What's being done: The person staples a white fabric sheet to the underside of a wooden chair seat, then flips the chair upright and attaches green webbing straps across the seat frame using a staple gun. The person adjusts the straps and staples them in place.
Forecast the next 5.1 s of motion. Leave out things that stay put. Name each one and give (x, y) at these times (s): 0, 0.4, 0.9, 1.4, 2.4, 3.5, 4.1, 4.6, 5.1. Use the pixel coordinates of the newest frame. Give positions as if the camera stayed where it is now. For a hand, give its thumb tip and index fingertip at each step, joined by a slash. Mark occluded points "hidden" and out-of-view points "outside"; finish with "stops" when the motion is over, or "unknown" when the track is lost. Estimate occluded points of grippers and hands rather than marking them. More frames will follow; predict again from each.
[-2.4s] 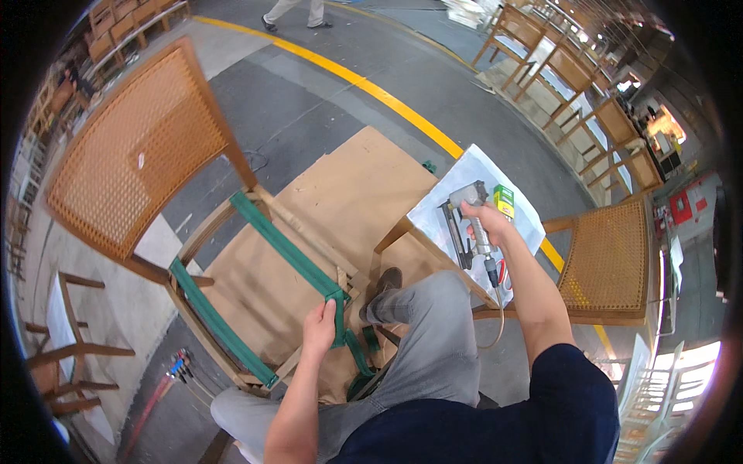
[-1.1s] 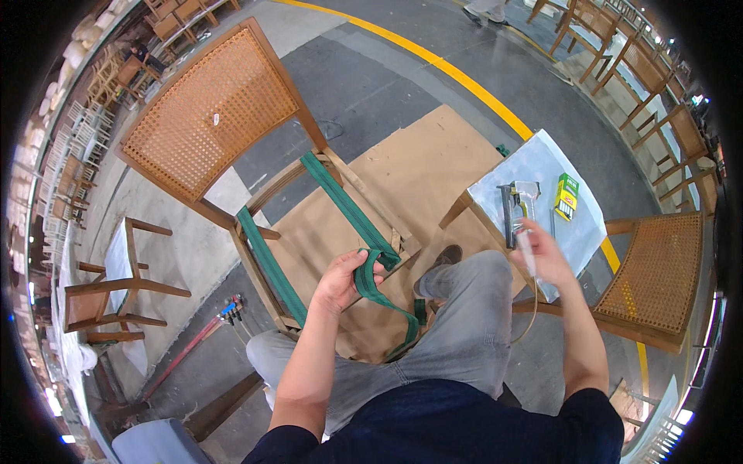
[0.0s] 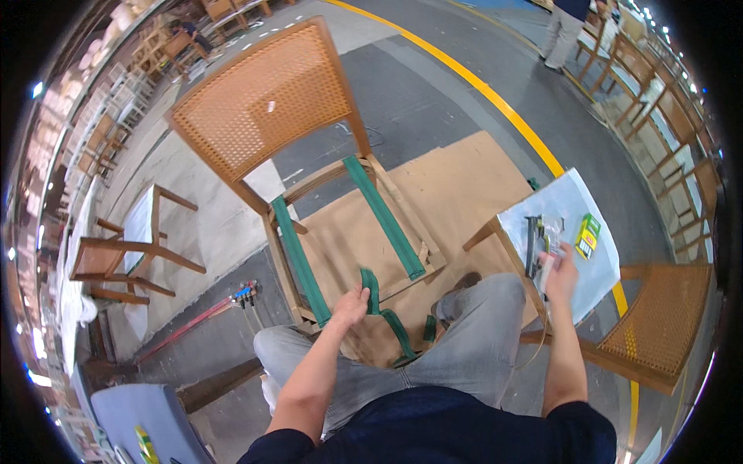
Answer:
pneumatic staple gun: (542, 241) (542, 241) (542, 241) (542, 241) (542, 241) (542, 241) (562, 227) (351, 174) (322, 186)
red-handled scissors: (548, 262) (572, 302) stops
green webbing strap: (370, 293) (391, 299) (389, 281) (375, 300) (366, 269) (357, 250) (367, 248) stops
left hand: (370, 285)/(362, 284) (388, 300)/(384, 302) (382, 285)/(391, 286) (377, 308)/(379, 310) (353, 254)/(348, 249) (338, 215)/(323, 195) (346, 209)/(330, 189) stops
right hand: (541, 252)/(558, 244) (569, 293)/(580, 291) (396, 310)/(392, 290) (379, 289)/(373, 287) (360, 243)/(359, 237) (458, 177)/(457, 175) (566, 231)/(574, 220) (357, 178)/(366, 175) (326, 186)/(337, 191)

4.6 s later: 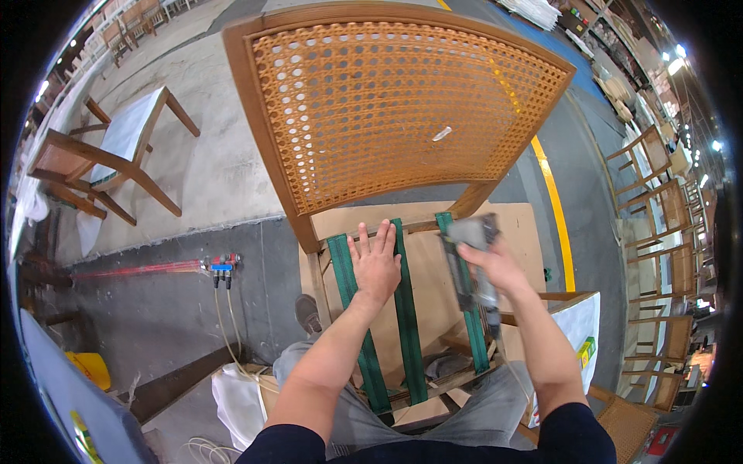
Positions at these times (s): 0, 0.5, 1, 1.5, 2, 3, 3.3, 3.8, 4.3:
pneumatic staple gun: (472, 258) (422, 240) (417, 243) (411, 247) (423, 247) (558, 360) (546, 355) (555, 363) (555, 363)
left hand: (398, 256)/(392, 224) (400, 258)/(392, 225) (400, 256)/(390, 258) (398, 257)/(392, 259) (400, 256)/(391, 262) (432, 374)/(444, 377) (421, 381)/(434, 385) (415, 363)/(428, 366) (434, 389)/(426, 391)
right hand: (458, 248)/(461, 242) (402, 224)/(410, 235) (400, 227)/(407, 238) (394, 233)/(405, 247) (404, 228)/(411, 240) (573, 338)/(562, 345) (556, 349)/(555, 351) (489, 358)/(482, 356) (421, 374)/(425, 378)

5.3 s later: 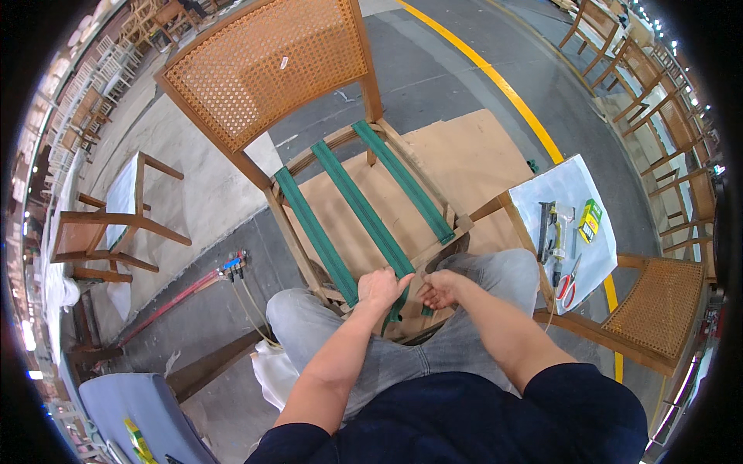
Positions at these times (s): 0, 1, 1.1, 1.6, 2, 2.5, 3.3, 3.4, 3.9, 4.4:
pneumatic staple gun: (555, 232) (555, 232) (555, 232) (555, 232) (555, 232) (555, 232) (563, 225) (558, 233) (444, 271) (436, 270)
green webbing strap: (363, 211) (365, 216) (363, 222) (349, 240) (350, 229) (361, 222) (361, 206) (374, 203) (379, 199) (373, 199)
left hand: (414, 274)/(388, 282) (405, 292)/(402, 285) (391, 272)/(394, 266) (402, 267)/(397, 263) (406, 264)/(407, 274) (403, 264)/(403, 263) (407, 257)/(406, 259) (419, 257)/(419, 258) (420, 255)/(419, 255) (417, 248)/(415, 250)
right hand: (417, 270)/(416, 293) (419, 255)/(407, 260) (419, 261)/(408, 267) (401, 265)/(393, 272) (370, 222)/(366, 235) (422, 307)/(433, 310) (554, 221)/(560, 214) (546, 226)/(554, 219) (432, 271)/(443, 273) (423, 274)/(435, 275)

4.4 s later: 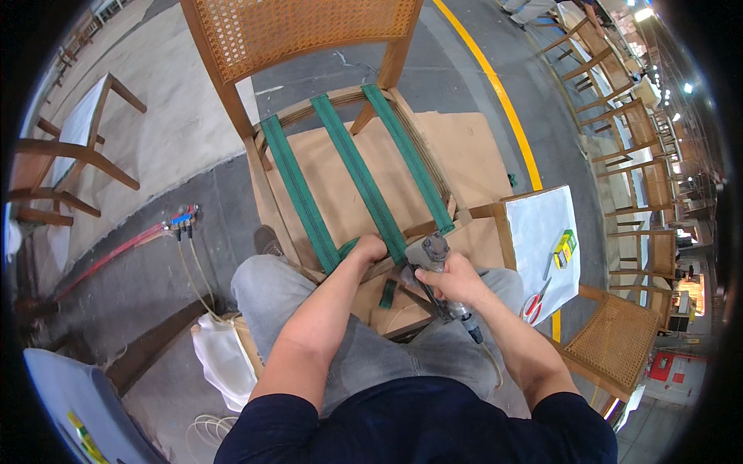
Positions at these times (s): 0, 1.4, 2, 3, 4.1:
pneumatic staple gun: (432, 274) (483, 276) (442, 269) (434, 271) (529, 247)
green webbing strap: (361, 179) (365, 194) (367, 179) (364, 171) (377, 184)
left hand: (399, 241)/(393, 242) (414, 285)/(412, 280) (388, 223)/(397, 232) (389, 223)/(398, 230) (391, 248)/(394, 251)
right hand: (417, 275)/(426, 277) (472, 271)/(471, 271) (425, 265)/(432, 272) (414, 273)/(420, 272) (538, 272)/(541, 272)

